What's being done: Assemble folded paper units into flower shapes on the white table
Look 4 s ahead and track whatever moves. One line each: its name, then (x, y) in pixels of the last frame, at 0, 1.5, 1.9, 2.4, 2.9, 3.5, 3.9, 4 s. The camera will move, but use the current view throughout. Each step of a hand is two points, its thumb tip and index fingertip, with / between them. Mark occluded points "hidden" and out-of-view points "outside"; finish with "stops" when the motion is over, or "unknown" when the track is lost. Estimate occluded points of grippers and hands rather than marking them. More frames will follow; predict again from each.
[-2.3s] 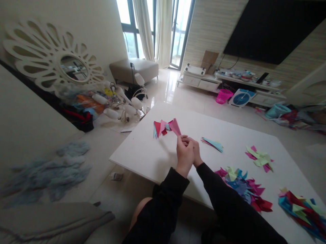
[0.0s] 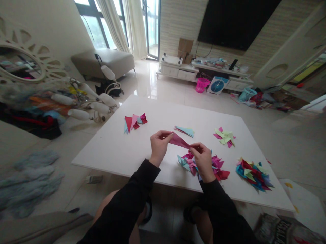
pink folded paper triangle: (178, 140) (178, 140) (180, 141) (182, 142) (183, 143) (183, 143) (186, 143) (187, 144)
left hand: (174, 133)/(172, 134) (174, 133)/(173, 132) (172, 131)/(173, 136) (175, 135)/(174, 138) (175, 134)/(174, 139) (173, 134)/(172, 134) (185, 148)/(187, 141) (187, 151)/(191, 143)
right hand: (190, 148)/(190, 147) (189, 148)/(190, 147) (194, 145)/(195, 144) (197, 143)/(200, 143) (201, 142)/(204, 142) (202, 142)/(204, 142) (196, 142)/(198, 137) (195, 144)/(196, 138)

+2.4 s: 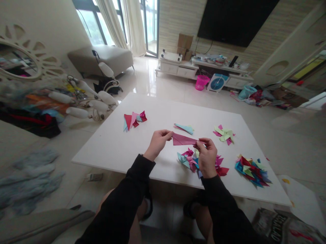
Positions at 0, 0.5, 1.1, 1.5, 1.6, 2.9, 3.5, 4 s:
left hand: (175, 132)/(174, 136) (175, 132)/(173, 136) (172, 131)/(172, 132) (184, 145)/(187, 138) (187, 148)/(191, 140) (180, 134)/(175, 137) stops
right hand: (197, 140)/(200, 140) (201, 140)/(204, 139) (202, 139)/(204, 139) (196, 140)/(197, 135) (195, 141)/(195, 135) (190, 143)/(189, 146) stops

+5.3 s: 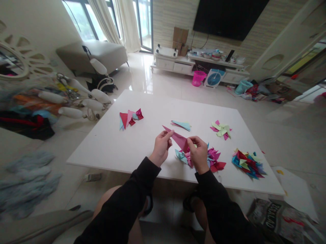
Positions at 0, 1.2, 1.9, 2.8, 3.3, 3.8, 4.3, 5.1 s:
pink folded paper triangle: (179, 140) (192, 131) (186, 124) stops
red folded paper triangle: (123, 119) (123, 119) (123, 119) (124, 117) (190, 112) (220, 125) (217, 124) (212, 126)
left hand: (175, 131)/(171, 133) (169, 125)/(167, 124) (172, 121)/(169, 119) (128, 127)/(127, 125) (190, 130)/(189, 128) (215, 144)/(212, 141) (210, 139)/(207, 139) (205, 138)/(201, 140)
right hand: (188, 139)/(186, 142) (196, 136)/(200, 134) (208, 137)/(210, 135) (199, 137)/(200, 136) (205, 136)/(203, 136) (216, 135)/(214, 135) (211, 134)/(211, 136) (204, 134)/(205, 137)

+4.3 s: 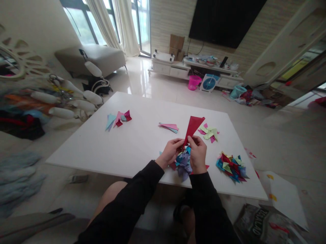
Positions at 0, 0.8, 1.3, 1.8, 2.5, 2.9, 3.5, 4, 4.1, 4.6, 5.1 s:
red folded paper triangle: (194, 126) (187, 128) stops
left hand: (186, 141)/(185, 141) (180, 140)/(178, 142) stops
right hand: (188, 136)/(190, 138) (181, 136)/(184, 139) stops

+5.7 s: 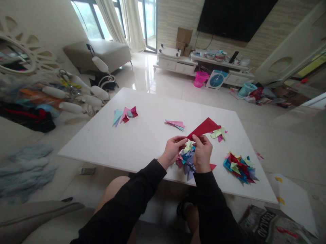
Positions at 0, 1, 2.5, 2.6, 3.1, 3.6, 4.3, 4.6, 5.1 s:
red folded paper triangle: (205, 127) (179, 130) (175, 123) stops
light blue folded paper triangle: (117, 116) (117, 116) (117, 116) (117, 116) (115, 116) (139, 116) (178, 136) (177, 130) (177, 130)
left hand: (189, 140)/(186, 139) (161, 124)/(158, 123) (137, 116)/(133, 114) (134, 115)/(131, 114) (121, 116)/(120, 116) (133, 117)/(130, 113) (174, 139)/(179, 137) (175, 134)/(180, 134) (178, 135)/(178, 137)
right hand: (193, 135)/(195, 137) (185, 136)/(188, 134) (122, 132)/(118, 128) (117, 132)/(114, 128) (120, 120)/(110, 116) (132, 121)/(133, 120) (183, 137)/(181, 139) (181, 139)/(181, 139) (184, 137)/(184, 137)

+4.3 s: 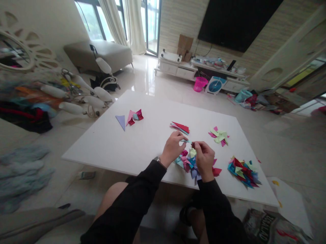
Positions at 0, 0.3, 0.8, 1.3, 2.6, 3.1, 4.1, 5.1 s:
light blue folded paper triangle: (184, 140) (183, 134) (183, 134) (180, 128) (183, 126) (188, 125) (200, 139) (200, 140)
left hand: (185, 143)/(190, 142) (186, 139)/(190, 139) (189, 139)/(189, 141) (188, 137)/(185, 136) (189, 140)/(184, 138) (190, 140)/(186, 139) (178, 139)/(173, 131) (183, 138)/(181, 137)
right hand: (196, 142)/(192, 144) (193, 144)/(192, 143) (196, 141)/(195, 142) (191, 140)/(191, 142) (188, 143)/(187, 144) (190, 141)/(189, 141) (196, 139)/(192, 144) (199, 139)/(197, 143)

